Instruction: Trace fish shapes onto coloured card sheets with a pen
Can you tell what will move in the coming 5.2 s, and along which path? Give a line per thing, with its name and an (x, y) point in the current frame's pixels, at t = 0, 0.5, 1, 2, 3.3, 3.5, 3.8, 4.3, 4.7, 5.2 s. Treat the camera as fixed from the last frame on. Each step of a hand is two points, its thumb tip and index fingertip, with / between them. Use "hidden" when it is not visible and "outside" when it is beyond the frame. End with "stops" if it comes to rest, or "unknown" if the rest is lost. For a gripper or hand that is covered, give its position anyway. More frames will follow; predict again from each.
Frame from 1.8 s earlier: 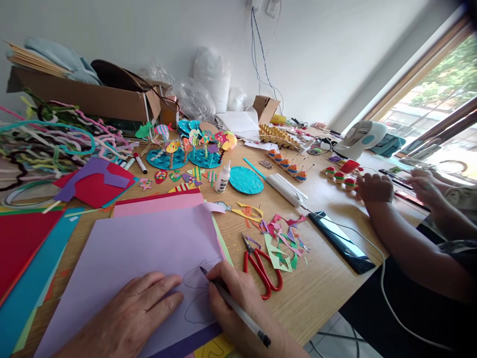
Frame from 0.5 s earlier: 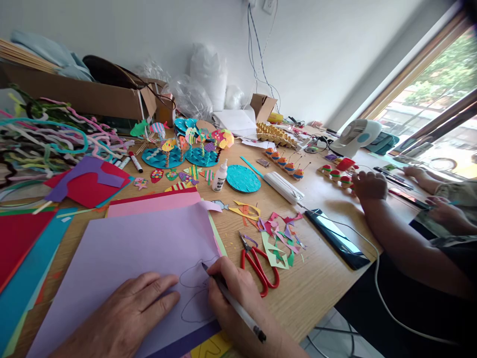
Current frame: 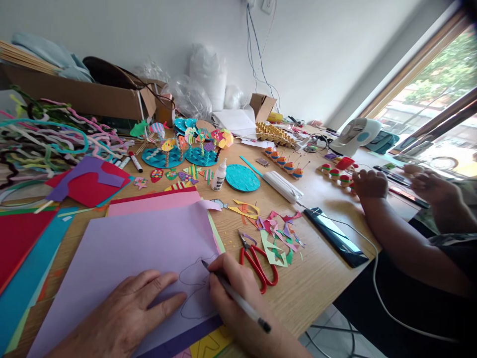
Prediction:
left hand: (147, 315)/(184, 297) (148, 307)/(185, 299) (144, 305)/(187, 298) (142, 306)/(186, 298) (139, 307)/(185, 298) (140, 307)/(186, 298) (146, 303)/(187, 299) (142, 304)/(187, 298) stops
right hand: (216, 279)/(209, 278) (221, 294)/(213, 294) stops

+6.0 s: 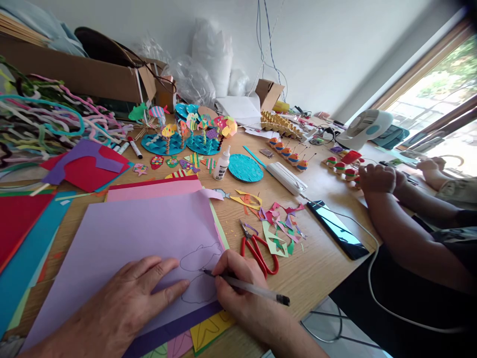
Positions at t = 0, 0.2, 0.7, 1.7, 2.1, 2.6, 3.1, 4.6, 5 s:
clear pen with black ends: (245, 285) (247, 284) (247, 285) (246, 285) (250, 284) (252, 279) (238, 276) stops
left hand: (141, 292)/(186, 284) (142, 291)/(186, 284) (142, 292)/(186, 284) (145, 289)/(186, 284) (147, 288)/(185, 284) (139, 289)/(187, 280) (167, 268)/(193, 269) (161, 274)/(194, 266) (159, 273)/(195, 264)
right hand: (223, 282)/(217, 283) (224, 281)/(217, 283) (224, 281)/(217, 282) (222, 279)/(215, 281) (226, 281)/(220, 281) (224, 271)/(219, 271) (217, 265)/(210, 263) stops

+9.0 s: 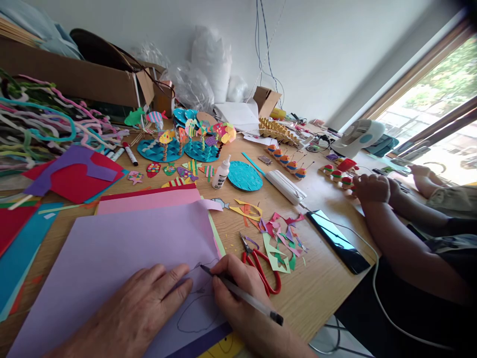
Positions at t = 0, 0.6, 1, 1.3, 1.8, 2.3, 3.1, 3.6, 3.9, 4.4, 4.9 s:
clear pen with black ends: (241, 292) (241, 291) (244, 291) (245, 293) (233, 304) (230, 304) (235, 310) (235, 304) (230, 302) (235, 305) (235, 303)
left hand: (151, 299)/(193, 285) (151, 298)/(192, 285) (151, 296)/(193, 284) (149, 296)/(191, 282) (132, 315)/(177, 301) (138, 312)/(179, 299) (133, 317)/(177, 303) stops
right hand: (219, 281)/(212, 280) (218, 279)/(212, 280) (221, 279)/(214, 278) (220, 281)/(216, 280) (210, 293)/(202, 294) (206, 292)/(200, 295) (215, 304)/(204, 303) (213, 295)/(204, 296) (207, 290)/(200, 291) (215, 298)/(204, 300) (212, 294)/(203, 297)

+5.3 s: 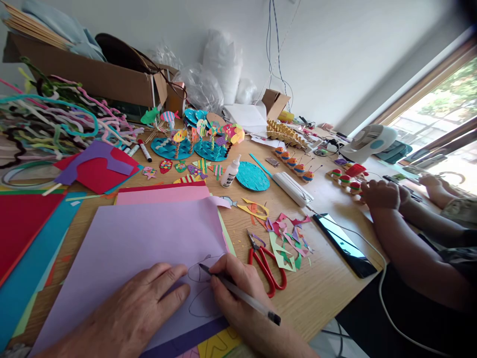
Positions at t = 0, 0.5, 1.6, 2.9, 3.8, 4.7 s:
right hand: (218, 281)/(211, 282) (225, 293)/(214, 292) (226, 292)/(215, 292) (220, 290)/(212, 289) stops

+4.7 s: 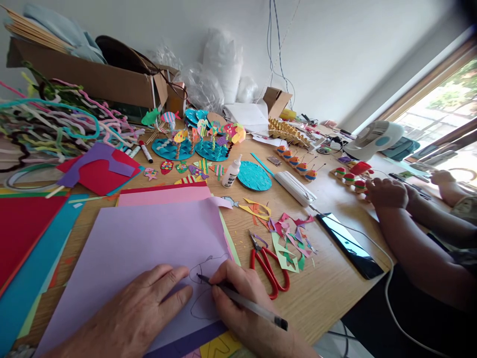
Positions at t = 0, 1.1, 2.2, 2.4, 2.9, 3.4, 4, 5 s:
clear pen with black ends: (241, 300) (241, 300) (241, 299) (253, 301) (257, 334) (255, 338) (251, 334) (261, 343)
left hand: (153, 298)/(190, 290) (152, 300)/(190, 290) (149, 302)/(191, 291) (149, 300)/(191, 293) (158, 319)/(194, 326) (164, 318)/(203, 321) (166, 317)/(205, 321) (161, 320)/(202, 323)
right hand: (221, 290)/(212, 291) (221, 290)/(212, 290) (221, 291)/(212, 291) (227, 290)/(221, 293) (230, 315)/(222, 314) (230, 319)/(220, 323) (228, 318)/(217, 320) (239, 342)/(232, 346)

